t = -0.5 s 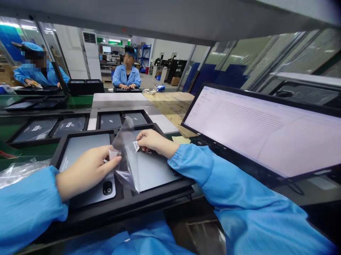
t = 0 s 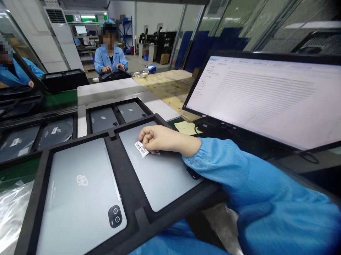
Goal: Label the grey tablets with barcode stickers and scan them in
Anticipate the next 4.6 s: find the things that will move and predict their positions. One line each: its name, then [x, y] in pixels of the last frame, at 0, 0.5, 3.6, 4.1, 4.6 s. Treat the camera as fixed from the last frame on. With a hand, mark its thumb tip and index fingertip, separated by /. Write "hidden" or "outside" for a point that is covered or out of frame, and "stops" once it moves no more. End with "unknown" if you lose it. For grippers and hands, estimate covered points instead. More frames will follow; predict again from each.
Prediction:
black foam tray with two tablets: [121, 177] [121, 177] [120, 115] stops
black foam tray with two tablets: [36, 138] [36, 138] [36, 138] [36, 138] [24, 134]
grey tablet: [19, 142] [19, 142] [19, 142] [19, 142] [2, 137]
white barcode sticker: [142, 148] [150, 125] hidden hidden hidden
white barcode sticker: hidden hidden [15, 145] [15, 145] [12, 132]
clear plastic film: hidden hidden [17, 146] [17, 146] outside
clear plastic film: hidden hidden [56, 135] [56, 135] [50, 127]
right hand: [147, 150]/[140, 143] [153, 128]/[154, 120] [148, 111]/[147, 112] [148, 106]/[147, 107] [132, 159]/[132, 165]

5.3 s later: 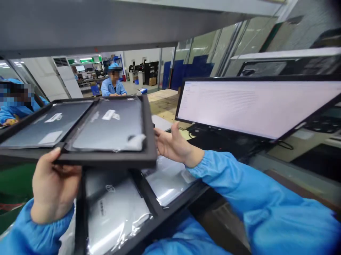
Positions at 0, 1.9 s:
black foam tray with two tablets: [80, 129] [133, 195]
grey tablet: [51, 125] [115, 208]
white barcode sticker: [54, 118] [106, 195]
clear plastic film: [51, 125] [115, 210]
clear plastic film: [111, 125] [153, 190]
left hand: [62, 152]/[57, 153] [73, 170]/[86, 167]
right hand: [157, 126]/[146, 136] [136, 172]/[134, 170]

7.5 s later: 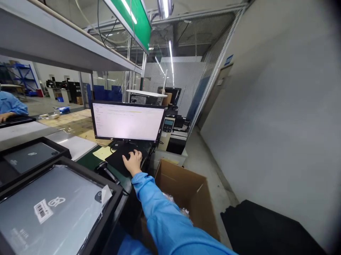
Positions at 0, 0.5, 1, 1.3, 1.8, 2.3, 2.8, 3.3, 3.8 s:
right hand: [124, 157]/[129, 155] [124, 156]/[128, 154] [114, 138]/[113, 139] outside outside outside outside outside outside/[13, 192]

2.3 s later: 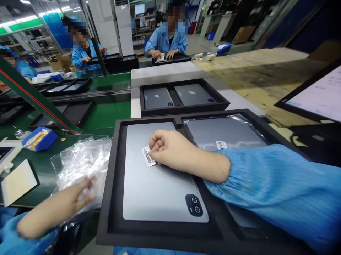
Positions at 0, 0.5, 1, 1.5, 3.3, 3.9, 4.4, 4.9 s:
grey tablet: [159, 174] [159, 174] [135, 179] [150, 173] [157, 165] stops
white barcode sticker: [149, 157] [168, 116] [161, 146] hidden hidden hidden hidden hidden
white barcode sticker: [221, 146] [221, 146] [221, 146] [221, 146] [222, 144] [224, 147] [309, 103] outside
clear plastic film: [97, 164] [78, 154] [78, 154] hidden hidden hidden hidden hidden
right hand: [153, 157]/[151, 149] [167, 115]/[177, 113] [164, 143]/[166, 139] [257, 108]/[276, 109] [227, 152]/[229, 140] [230, 154]/[231, 141] [309, 111]/[330, 110] outside

